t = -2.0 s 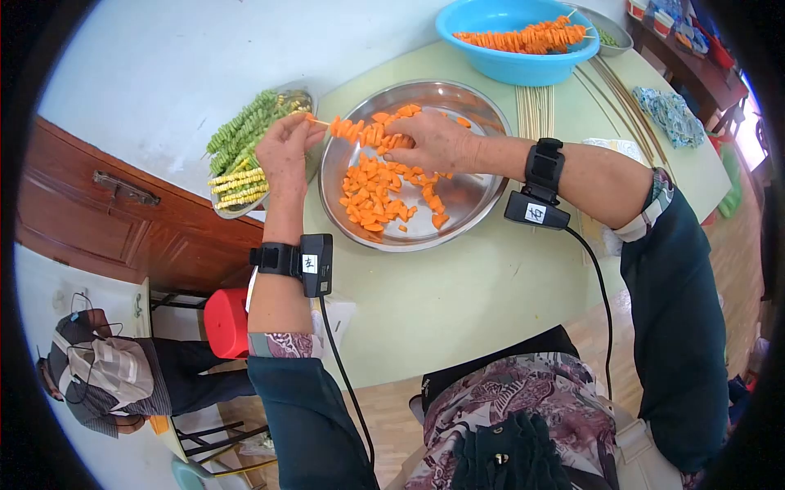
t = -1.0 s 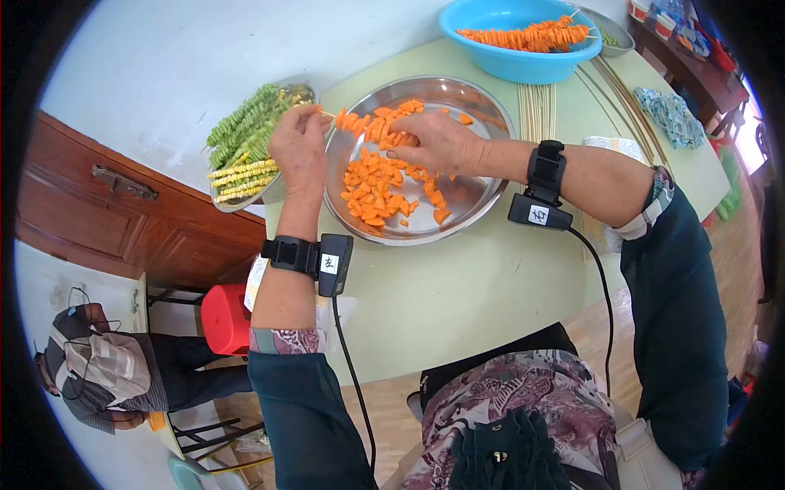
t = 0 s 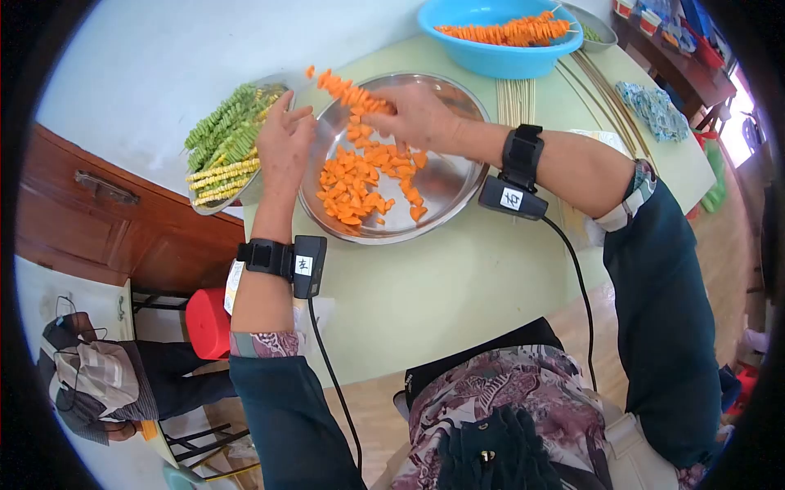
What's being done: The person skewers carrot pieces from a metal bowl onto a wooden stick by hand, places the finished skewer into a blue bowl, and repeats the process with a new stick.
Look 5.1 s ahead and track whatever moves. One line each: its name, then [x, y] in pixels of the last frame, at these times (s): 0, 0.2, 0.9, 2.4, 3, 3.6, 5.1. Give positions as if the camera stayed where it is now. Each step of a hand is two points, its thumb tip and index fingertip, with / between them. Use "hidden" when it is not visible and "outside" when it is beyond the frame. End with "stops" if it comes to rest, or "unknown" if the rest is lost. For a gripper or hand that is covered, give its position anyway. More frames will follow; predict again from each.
wooden skewer with carrot pieces: [378, 108] [389, 93] [379, 113] [364, 126] [366, 128] [368, 128] [374, 126]
small carrot piece: [310, 72] [324, 51] [308, 83] hidden hidden hidden hidden
small carrot piece: hidden hidden [354, 129] [285, 109] [286, 109] [286, 112] [306, 110]
left hand: [309, 116]/[302, 100] [347, 144]/[353, 117] [346, 159]/[360, 143] [287, 112]/[288, 102] [287, 114]/[289, 103] [288, 115]/[290, 106] [300, 112]/[305, 106]
right hand: [367, 119]/[373, 110] [375, 102]/[382, 96] [372, 125]/[374, 106] [369, 144]/[373, 126] [370, 147]/[373, 126] [371, 148]/[374, 127] [378, 147]/[385, 136]

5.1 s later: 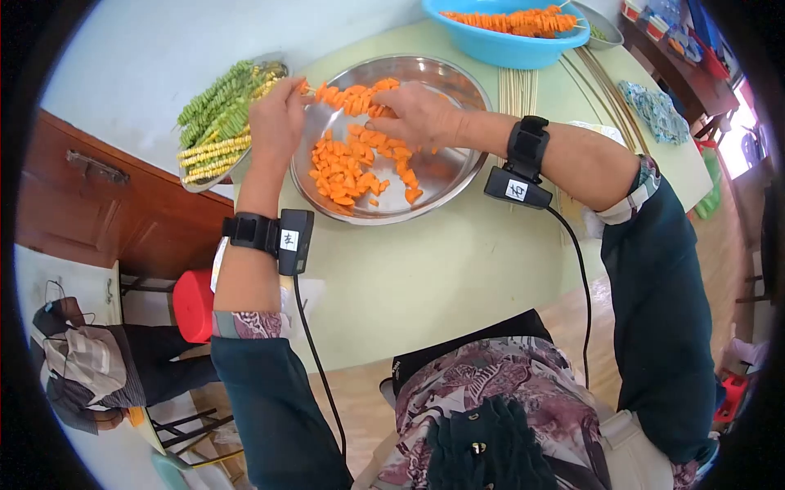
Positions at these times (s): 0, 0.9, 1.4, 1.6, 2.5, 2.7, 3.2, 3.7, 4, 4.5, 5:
wooden skewer with carrot pieces: [372, 105] [392, 96] [395, 92] [385, 114] [390, 118] [390, 124] [373, 106] [362, 116] [362, 103] stops
small carrot piece: hidden hidden hidden hidden hidden hidden [300, 93] [273, 88] [279, 84] [285, 84] [290, 84]
left hand: [297, 88]/[303, 82] [325, 126]/[331, 105] [334, 127]/[337, 95] [335, 129]/[346, 91] [330, 137]/[331, 98] [330, 138]/[334, 100] [298, 104]/[299, 90] [276, 89]/[275, 82] [275, 90]/[278, 79] [285, 89]/[286, 77] [286, 93]/[289, 81]
right hand: [375, 126]/[383, 115] [391, 110]/[419, 108] [393, 106]/[404, 104] [391, 128]/[405, 124] [394, 127]/[406, 126] [400, 133]/[415, 132] [374, 121]/[378, 100] [370, 135]/[347, 100] [371, 120]/[347, 88] [371, 120]/[351, 88] [374, 119]/[355, 91]

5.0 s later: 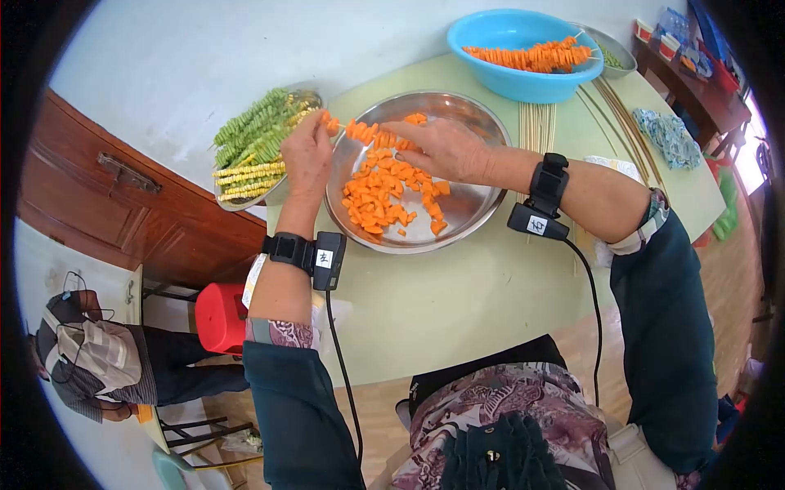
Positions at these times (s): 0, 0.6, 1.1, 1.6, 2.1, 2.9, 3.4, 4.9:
wooden skewer with carrot pieces: [392, 141] [392, 142] [401, 144] [406, 144] [407, 144] [407, 151] [408, 149] [402, 147]
small carrot piece: [325, 116] [324, 117] [331, 120] [339, 119] [339, 119] [343, 122] [345, 119] [336, 107]
left hand: [322, 125]/[324, 113] [322, 125]/[324, 114] [327, 125]/[331, 115] [337, 130]/[337, 115] [338, 124]/[340, 116] [341, 124]/[342, 116] [344, 125]/[343, 117] [334, 111]/[340, 100]

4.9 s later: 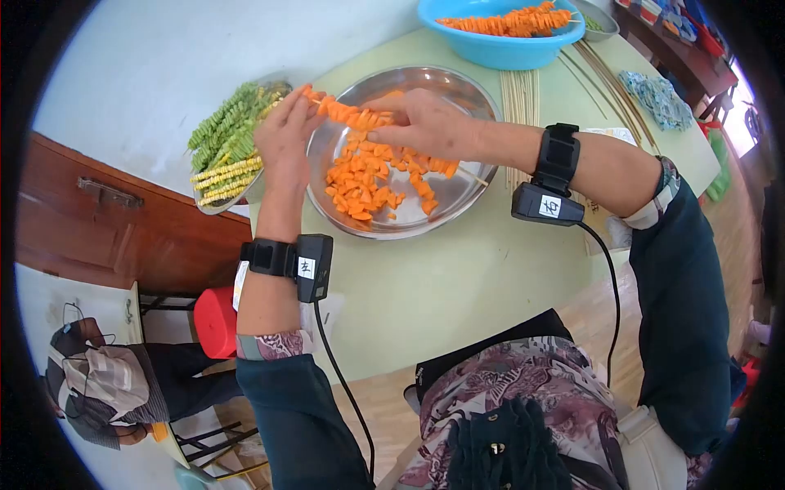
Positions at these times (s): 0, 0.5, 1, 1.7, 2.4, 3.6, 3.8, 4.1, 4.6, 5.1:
wooden skewer with carrot pieces: [380, 126] [380, 111] [385, 122] [390, 119] [406, 104] [380, 140] [378, 137] [381, 128] stops
small carrot piece: [307, 92] [314, 98] [308, 91] [325, 93] [346, 79] hidden hidden hidden hidden hidden
left hand: [304, 97]/[310, 85] [318, 101]/[318, 94] [306, 97]/[311, 87] [320, 98]/[322, 91] [329, 118]/[333, 109] [293, 111]/[289, 100] [291, 111]/[288, 103] [300, 113]/[297, 104] [304, 111]/[302, 100] [307, 113]/[304, 105]
right hand: [372, 141]/[367, 121] [398, 124]/[382, 96] [372, 124]/[365, 112] [384, 127]/[366, 99] [391, 99]/[388, 101] [401, 153]/[371, 124] [399, 153]/[370, 124] [399, 144]/[376, 115] stops

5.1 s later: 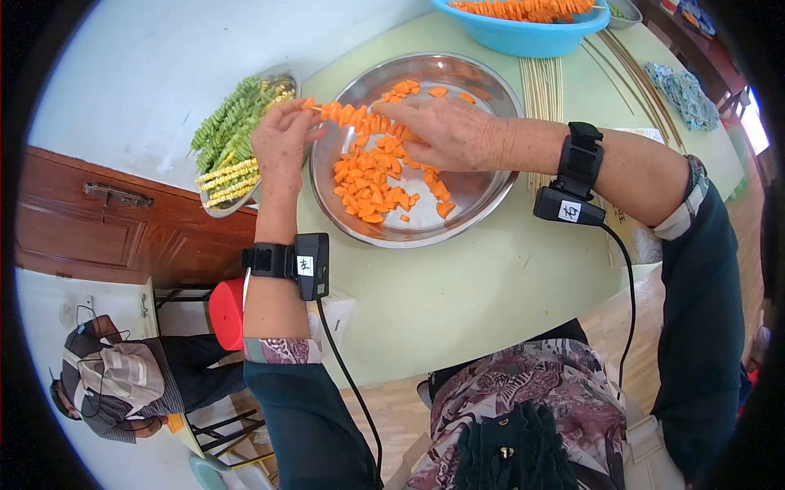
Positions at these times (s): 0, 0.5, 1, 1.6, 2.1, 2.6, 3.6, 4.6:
wooden skewer with carrot pieces: [392, 127] [392, 127] [394, 132] [400, 128] [400, 115] [424, 89] [417, 92] [418, 81]
left hand: [309, 110]/[305, 101] [310, 111]/[310, 100] [315, 114]/[316, 104] [323, 113]/[326, 103] [319, 109]/[321, 95] [382, 171]/[383, 140] [396, 156]/[403, 142] [348, 128]/[350, 120]
right hand: [412, 141]/[380, 109] [413, 142]/[383, 112] [408, 139]/[371, 112] [414, 136]/[378, 106] [411, 125]/[376, 96] [416, 98]/[397, 68] [411, 101]/[392, 74] [417, 90]/[400, 58]

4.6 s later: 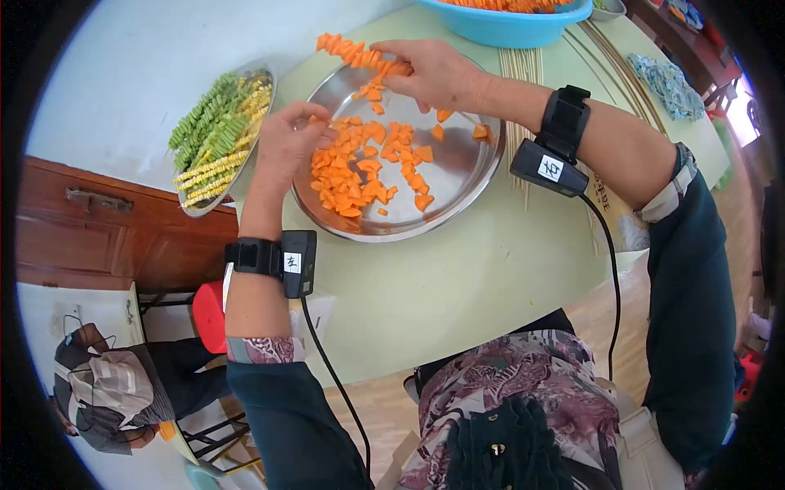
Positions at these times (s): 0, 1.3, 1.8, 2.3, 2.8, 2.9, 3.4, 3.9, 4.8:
wooden skewer with carrot pieces: [395, 71] [394, 83] [394, 86] [383, 90] [358, 108] [358, 107] [363, 107] stops
small carrot piece: hidden hidden hidden [321, 105] [266, 88] [268, 87] [273, 90] [277, 90] [282, 95]
left hand: [324, 121]/[326, 113] [333, 123]/[333, 118] [348, 143]/[350, 126] [312, 110]/[316, 105] [263, 98]/[263, 91] [265, 97]/[265, 90] [273, 98]/[271, 92] stops
right hand: [394, 81]/[378, 49] [390, 91]/[369, 65] [391, 93]/[368, 68] [385, 98]/[353, 67] [386, 127]/[353, 94] [385, 126]/[353, 91] [388, 126]/[360, 92] [391, 126]/[363, 93] [392, 127]/[366, 93]

